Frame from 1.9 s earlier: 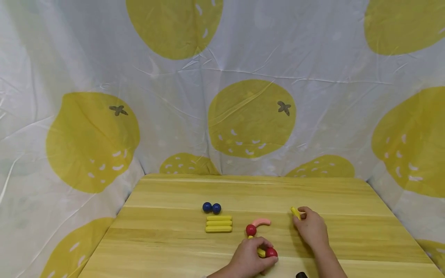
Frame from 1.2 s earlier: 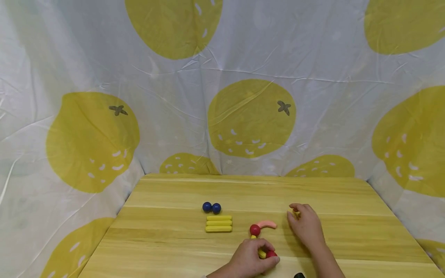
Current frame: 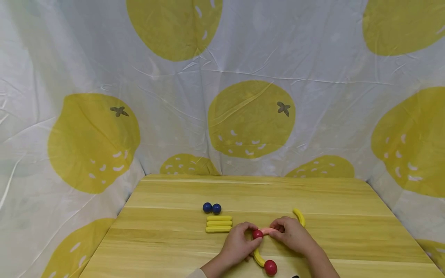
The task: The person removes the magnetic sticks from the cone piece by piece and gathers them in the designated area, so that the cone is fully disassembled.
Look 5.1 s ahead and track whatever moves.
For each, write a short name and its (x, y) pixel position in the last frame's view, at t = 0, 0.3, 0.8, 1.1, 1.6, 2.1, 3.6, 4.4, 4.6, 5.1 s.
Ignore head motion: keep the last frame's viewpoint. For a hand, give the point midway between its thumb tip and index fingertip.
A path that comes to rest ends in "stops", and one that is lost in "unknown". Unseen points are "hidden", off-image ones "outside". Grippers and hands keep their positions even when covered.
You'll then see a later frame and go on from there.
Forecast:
pink curved magnetic stick: (270, 230) (271, 230) (299, 210) (310, 215) (307, 216) hidden (306, 217) stops
red magnetic ball: (257, 235) (258, 234) (257, 236) (257, 236) (258, 237) (256, 234) (247, 219) (195, 201) (195, 207) (197, 208)
yellow curved magnetic stick: (257, 256) (257, 255) (259, 257) (260, 258) (262, 258) (264, 253) (264, 239) stops
red magnetic ball: (270, 267) (271, 267) (275, 268) (276, 267) (279, 266) (281, 256) (276, 236) stops
left hand: (257, 237) (257, 237) (257, 239) (257, 239) (257, 239) (255, 233) (245, 218) (193, 203) (192, 208) (194, 210)
right hand: (264, 234) (264, 232) (293, 213) (307, 217) (306, 217) (291, 212) (259, 242) stops

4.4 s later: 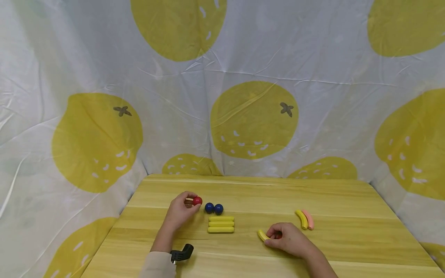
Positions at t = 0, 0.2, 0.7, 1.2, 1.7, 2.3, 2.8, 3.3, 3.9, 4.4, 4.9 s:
yellow curved magnetic stick: (266, 239) (266, 239) (266, 239) (266, 239) (268, 234) (269, 231) (270, 236) (269, 238) (280, 224) (320, 211) (315, 217)
red magnetic ball: (278, 236) (278, 236) (278, 236) (278, 235) (281, 247) (264, 246) (256, 242) stops
left hand: (195, 203) (194, 208) (196, 210) (197, 210) (195, 201) (220, 206) (255, 243) (256, 246) stops
right hand: (261, 242) (261, 242) (261, 242) (261, 242) (259, 229) (264, 234) (266, 241) (261, 243) (274, 228) (316, 213) (314, 217)

